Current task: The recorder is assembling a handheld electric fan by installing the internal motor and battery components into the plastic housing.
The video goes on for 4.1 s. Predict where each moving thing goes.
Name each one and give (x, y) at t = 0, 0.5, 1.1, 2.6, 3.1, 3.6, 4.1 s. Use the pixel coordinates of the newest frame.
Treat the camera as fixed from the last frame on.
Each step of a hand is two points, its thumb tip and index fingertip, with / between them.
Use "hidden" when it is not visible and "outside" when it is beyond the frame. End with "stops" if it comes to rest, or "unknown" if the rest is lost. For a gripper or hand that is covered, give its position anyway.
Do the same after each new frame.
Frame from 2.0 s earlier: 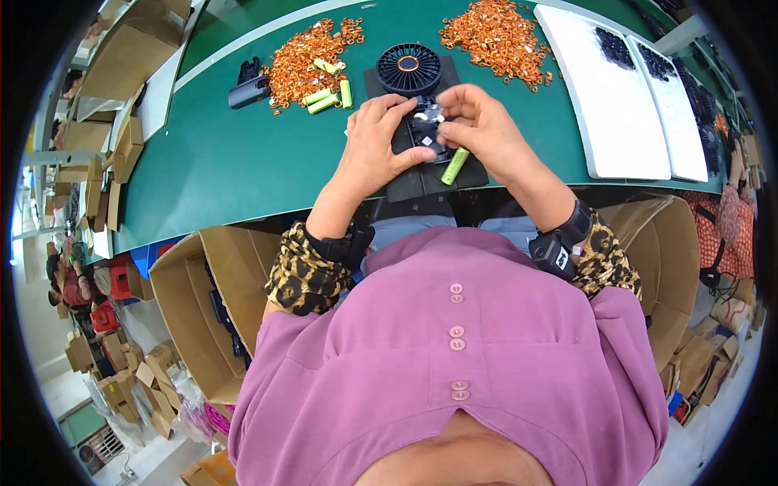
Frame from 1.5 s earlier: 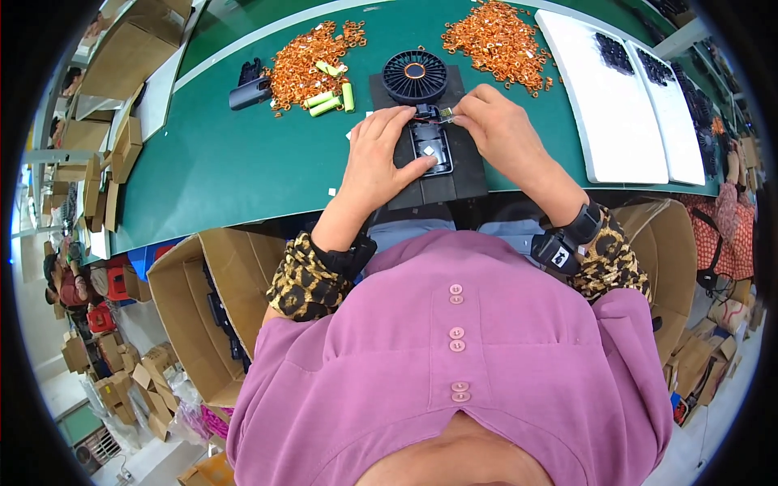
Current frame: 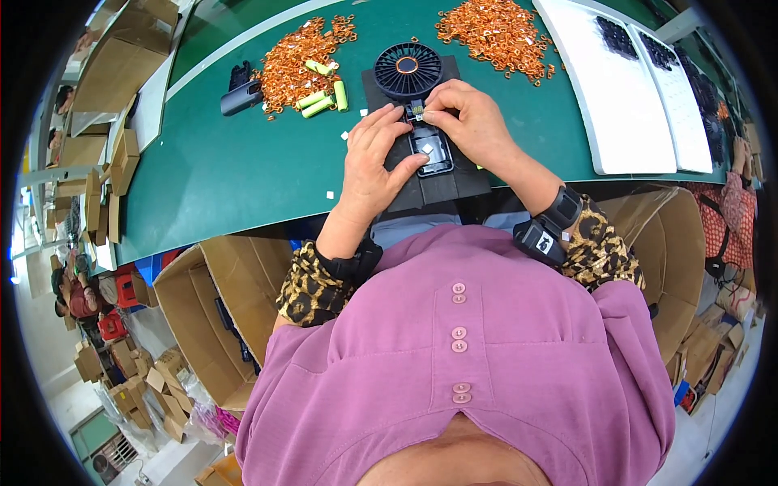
green wired battery: hidden hidden (481, 150) (481, 150) (481, 150) (472, 144) (464, 139)
left hand: (425, 158)/(408, 129) (409, 122)/(408, 113) (403, 129)/(420, 118) (405, 135)/(425, 121) (400, 129)/(416, 117) (400, 135)/(413, 120) (395, 135)/(414, 115)
right hand: (427, 116)/(430, 115) (427, 114)/(434, 111) (443, 174)/(445, 111) unknown

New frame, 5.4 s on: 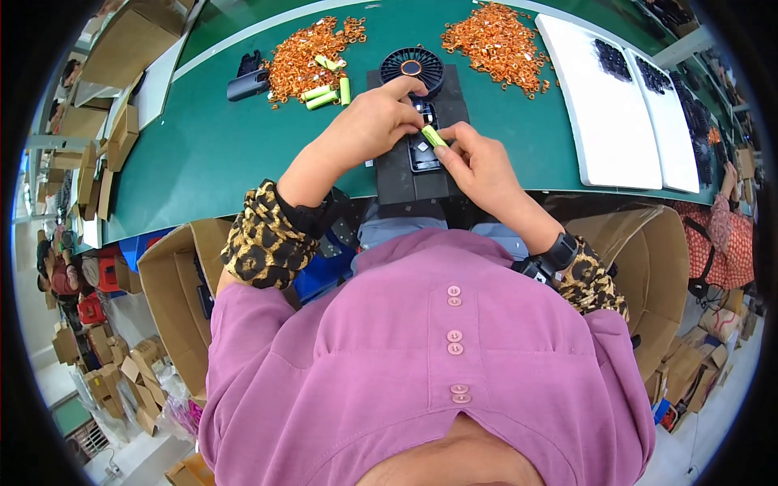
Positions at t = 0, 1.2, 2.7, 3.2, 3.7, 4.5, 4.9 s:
left hand: (411, 131)/(418, 126) (413, 129)/(417, 124) (415, 146)/(411, 140) (410, 156)/(418, 143) (408, 144)/(414, 123) (407, 44)/(414, 37) (408, 49)/(411, 44)
right hand: (438, 151)/(443, 141) (429, 163)/(427, 137) (423, 163)/(421, 132) (421, 162)/(423, 135) (419, 165)/(427, 143) (474, 76)/(472, 72) (473, 78)/(470, 71)

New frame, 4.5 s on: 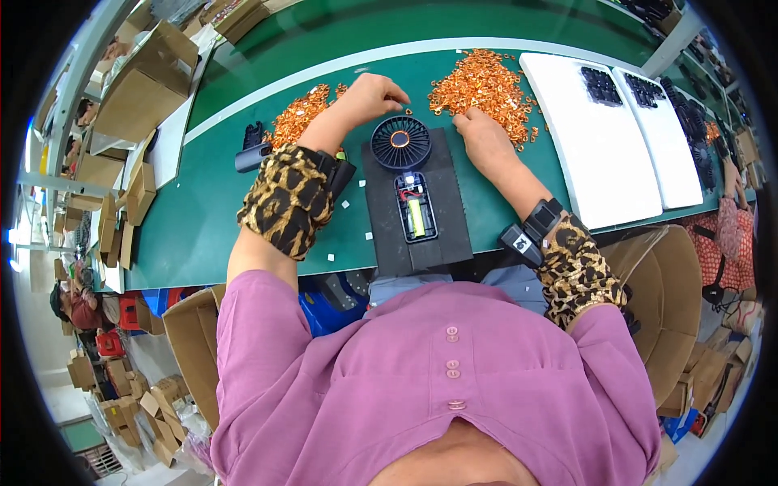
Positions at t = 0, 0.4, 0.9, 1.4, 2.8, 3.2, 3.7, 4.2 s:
small copper ring: (408, 112) (404, 112) (387, 167) hidden (395, 190) (398, 189) (398, 188) hidden
small copper ring: hidden hidden hidden (438, 179) (428, 180) (425, 182) (424, 185) (419, 184)
left hand: (398, 106)/(404, 97) (401, 109)/(402, 104) (385, 164)/(387, 156) (386, 204)/(384, 201) (393, 191)/(392, 186) (396, 192)/(394, 187) (396, 192)/(397, 186) (393, 208)/(394, 193)
right hand: (464, 132)/(462, 127) (463, 134)/(460, 127) (466, 142)/(464, 136) (448, 182)/(444, 176) (434, 182)/(433, 176) (431, 179)/(433, 174) (435, 180)/(434, 178) (453, 185)/(454, 176)

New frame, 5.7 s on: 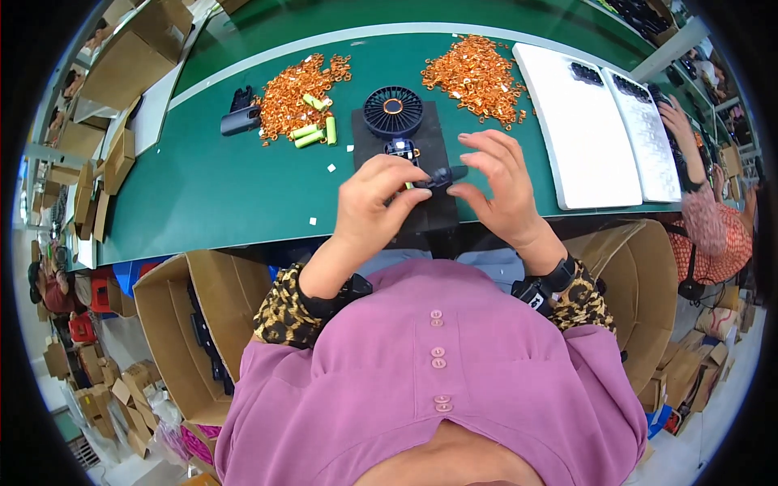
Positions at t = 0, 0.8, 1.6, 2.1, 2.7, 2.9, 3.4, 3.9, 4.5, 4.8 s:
dark blue handheld fan: (399, 140) (399, 140) (396, 140) (394, 141) (388, 101) (399, 132) (413, 49) (416, 3) outside outside
dark blue handle cover: (440, 179) (432, 164) (415, 162) (410, 173) (418, 170) (421, 169) (387, 65) (401, 1) outside outside
dark blue handle housing shell: (241, 120) (241, 120) (241, 120) (241, 120) (241, 120) (241, 120) (241, 120) (250, 133) (360, 118) (402, 128)
left hand: (424, 193)/(423, 178) (388, 192)/(384, 180) (380, 187)/(380, 178) (376, 147)/(377, 125) (443, 191)/(446, 134) (418, 226)/(426, 167) (267, 126)/(265, 101) (245, 150)/(240, 120) (341, 119)/(340, 86) (389, 127)/(391, 88)
right hand: (454, 189)/(460, 159) (419, 193)/(426, 148) (397, 182)/(409, 150) (396, 144)/(390, 121) (374, 136)/(379, 93) (393, 91)/(413, 63) (453, 27)/(444, 32) (425, 3)/(427, 8) (382, 124)/(379, 105) (419, 143)/(421, 131)

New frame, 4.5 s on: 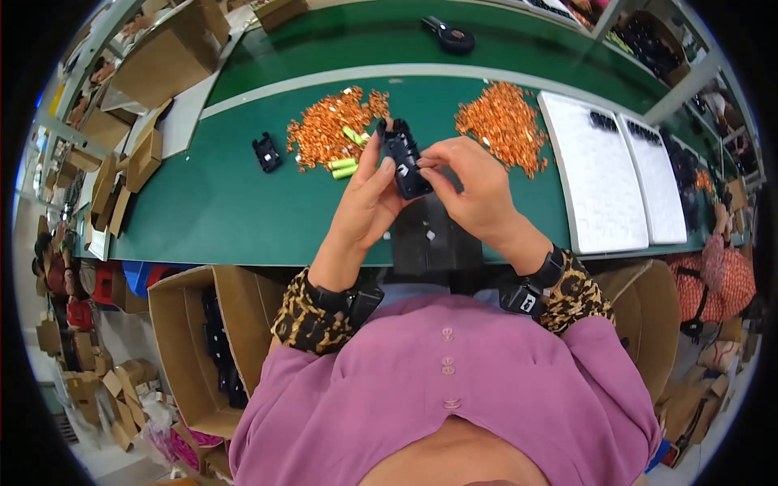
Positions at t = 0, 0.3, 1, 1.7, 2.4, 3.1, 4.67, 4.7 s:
dark blue handle housing shell: (405, 160) (449, 177) (492, 191) (468, 160) (494, 185) (483, 201) (461, 199) (461, 198)
left hand: (388, 160)/(386, 126) (436, 174)/(436, 135) (483, 187)/(479, 148) (468, 139)/(483, 134) (502, 164)/(514, 157) (481, 176)/(488, 167) (462, 189)/(465, 165) (461, 193)/(464, 164)
right hand: (428, 170)/(429, 153) (461, 192)/(466, 182) (499, 206)/(510, 197) (601, 289)/(601, 288) (479, 315)/(488, 310) (479, 318)/(489, 310) (596, 313)/(600, 304) (608, 308)/(611, 299)

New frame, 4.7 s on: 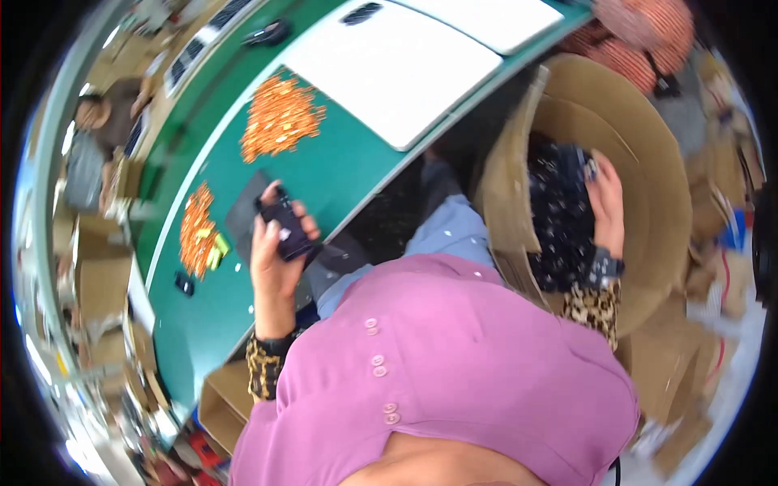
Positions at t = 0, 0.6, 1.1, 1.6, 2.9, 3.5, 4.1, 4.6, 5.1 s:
dark blue handle housing shell: (286, 224) (231, 256) (196, 304) (207, 291) (204, 288) (204, 286) (204, 282) (212, 276) (221, 279)
round fan head with wired circuit board: (573, 168) (290, 266) (225, 304) (224, 279) (221, 283) (221, 280) (218, 275) (219, 272) hidden
green wired battery: (204, 235) (204, 235) (204, 235) (228, 214) (237, 209) (214, 217) (235, 260) (241, 267) (249, 268)
left hand: (273, 224)/(276, 185) (266, 254)/(232, 231) (209, 289)/(192, 281) (216, 278)/(204, 272) (211, 275)/(205, 270) (212, 274)/(206, 269) (212, 270)/(206, 265) (220, 267)/(213, 264) (219, 269)/(206, 267)
right hand: (594, 166)/(591, 153) (249, 203)/(242, 190) (195, 282)/(191, 278) (231, 214)/(231, 206) (231, 201)/(227, 195) (196, 208)/(194, 207) (207, 255)/(210, 258) (211, 262)/(218, 263) (215, 261)/(224, 263)

